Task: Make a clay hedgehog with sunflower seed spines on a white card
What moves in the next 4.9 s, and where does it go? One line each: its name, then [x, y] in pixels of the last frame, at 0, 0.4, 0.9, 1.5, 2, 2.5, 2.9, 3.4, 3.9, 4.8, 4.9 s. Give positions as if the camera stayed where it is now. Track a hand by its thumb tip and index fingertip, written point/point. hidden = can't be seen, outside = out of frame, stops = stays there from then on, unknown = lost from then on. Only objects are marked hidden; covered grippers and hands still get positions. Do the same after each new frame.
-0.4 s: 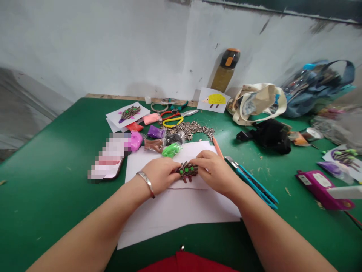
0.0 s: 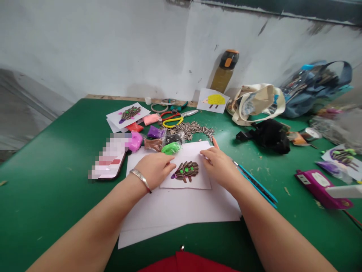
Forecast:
white card with clay hedgehog: [186, 172] [186, 171] [190, 170] [196, 167] [186, 158] [184, 155] [183, 155] [180, 152] [132, 115] [126, 113] [126, 113]
left hand: [174, 164]/[173, 162] [170, 158]/[170, 152] [172, 155]/[169, 149] [180, 157]/[178, 160] [176, 154]/[175, 155] [178, 153]/[181, 154] [178, 153]/[181, 152] [172, 151]/[175, 150] [127, 116]/[127, 118] [112, 109]/[99, 102] [110, 109]/[101, 101]
right hand: [206, 158]/[200, 159] [203, 162]/[201, 163] [204, 160]/[204, 159] [210, 157]/[208, 154] [208, 148]/[205, 151] [203, 153]/[202, 155] [204, 152]/[202, 155] [208, 144]/[202, 150] [208, 144]/[199, 150] [198, 155]/[194, 160] [200, 155]/[196, 159]

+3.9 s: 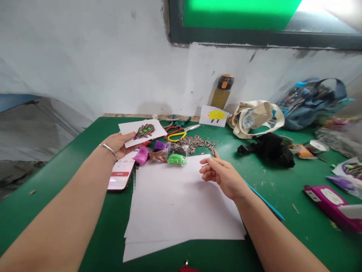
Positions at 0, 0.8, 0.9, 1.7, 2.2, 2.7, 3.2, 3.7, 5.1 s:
white paper sheet: [184, 195] [184, 195] [184, 195] [184, 195] [184, 195] [186, 193] [185, 200] [183, 196] [176, 205]
left hand: [139, 133]/[139, 135] [127, 127]/[117, 121] [125, 127]/[118, 121] [182, 158]/[183, 149] [180, 184]/[184, 177] [182, 182]/[182, 170] [179, 181]/[181, 173] [169, 167]/[172, 165] [151, 198]/[146, 205]
right hand: [209, 158]/[202, 163] [201, 169]/[198, 173] [203, 169]/[199, 172] [200, 175]/[196, 179] [180, 241]/[180, 219] [180, 240]/[179, 228] [175, 245]/[177, 239] [179, 245]/[179, 243] [192, 198]/[187, 196]

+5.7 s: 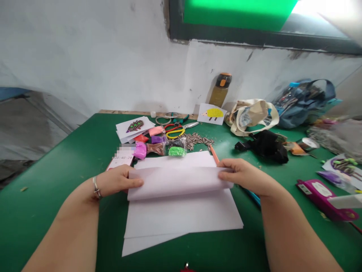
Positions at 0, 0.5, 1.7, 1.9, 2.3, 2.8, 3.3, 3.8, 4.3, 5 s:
white paper sheet: [180, 182] [174, 173] stops
left hand: [146, 183]/[136, 190] [144, 158]/[146, 153] [181, 193]/[183, 175] stops
right hand: [220, 175]/[216, 175] [209, 159]/[206, 160] [206, 159]/[202, 151] [206, 159]/[201, 151] [206, 160]/[201, 151] [205, 159]/[201, 151] [205, 160]/[200, 152] [203, 160]/[201, 151] [169, 196]/[175, 167] [182, 190]/[183, 170]

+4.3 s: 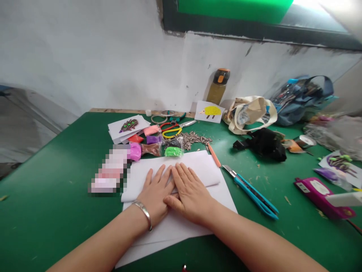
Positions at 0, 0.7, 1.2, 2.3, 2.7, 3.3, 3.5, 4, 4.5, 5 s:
white paper sheet: [172, 175] [173, 176] [173, 177] [174, 175] [173, 175] [174, 177] [175, 178] [172, 177] [171, 169] [181, 160]
left hand: [175, 195]/[180, 175] [171, 197]/[171, 175] [167, 197]/[169, 176] [164, 198]/[163, 175] [164, 197]/[163, 175] [156, 205]/[156, 181] [156, 206]/[155, 182] [158, 207]/[157, 183] [114, 197]/[99, 170] [170, 163]/[169, 163]
right hand: [165, 200]/[172, 169] [179, 193]/[180, 171] [184, 193]/[182, 172] [181, 196]/[174, 186] [182, 222]/[180, 187] [202, 215]/[199, 186] [200, 202]/[195, 187] [184, 199]/[179, 200] [192, 185]/[186, 187] [201, 171]/[200, 176]

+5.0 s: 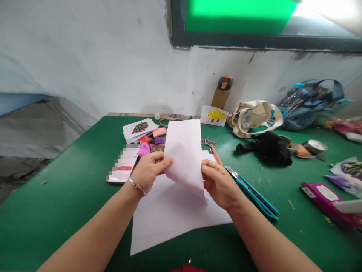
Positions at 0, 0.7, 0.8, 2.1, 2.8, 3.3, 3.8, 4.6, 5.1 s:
white paper sheet: [184, 157] [188, 171] [187, 173] [191, 170] [190, 169] [190, 171] [190, 163] [188, 161] [180, 170]
left hand: [175, 159]/[174, 160] [181, 156]/[178, 165] [181, 160]/[179, 167] [186, 171]/[179, 176] [185, 170]/[179, 176] [186, 171]/[182, 178] [182, 166]/[177, 173] [179, 167]/[171, 173] [177, 165]/[176, 170]
right hand: [202, 166]/[201, 172] [202, 158]/[201, 166] [201, 159]/[202, 168] [200, 163]/[196, 166] [196, 167]/[190, 168] [197, 167]/[192, 166] [190, 174]/[185, 185] [195, 164]/[188, 167] [192, 164]/[185, 170]

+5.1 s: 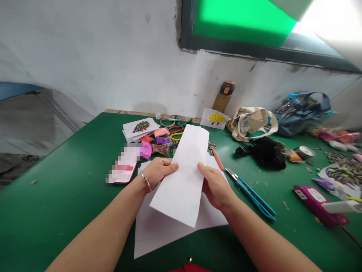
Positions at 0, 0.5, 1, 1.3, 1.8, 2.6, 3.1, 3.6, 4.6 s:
white paper sheet: [186, 172] [181, 172] [180, 182] [181, 185] [180, 189] [175, 192] [175, 193] [175, 196] [181, 179]
left hand: [183, 166]/[180, 171] [181, 164]/[178, 170] [184, 168]/[180, 173] [184, 170]/[180, 175] [184, 173]/[181, 179] [181, 171]/[178, 176] [181, 170]/[179, 175] [184, 173]/[178, 181] unknown
right hand: [198, 165]/[190, 171] [189, 163]/[184, 163] [195, 161]/[191, 167] [200, 158]/[203, 166] [201, 157]/[207, 167] [198, 160]/[201, 169] [196, 158]/[196, 167] [202, 153]/[205, 159] [195, 164]/[199, 173]

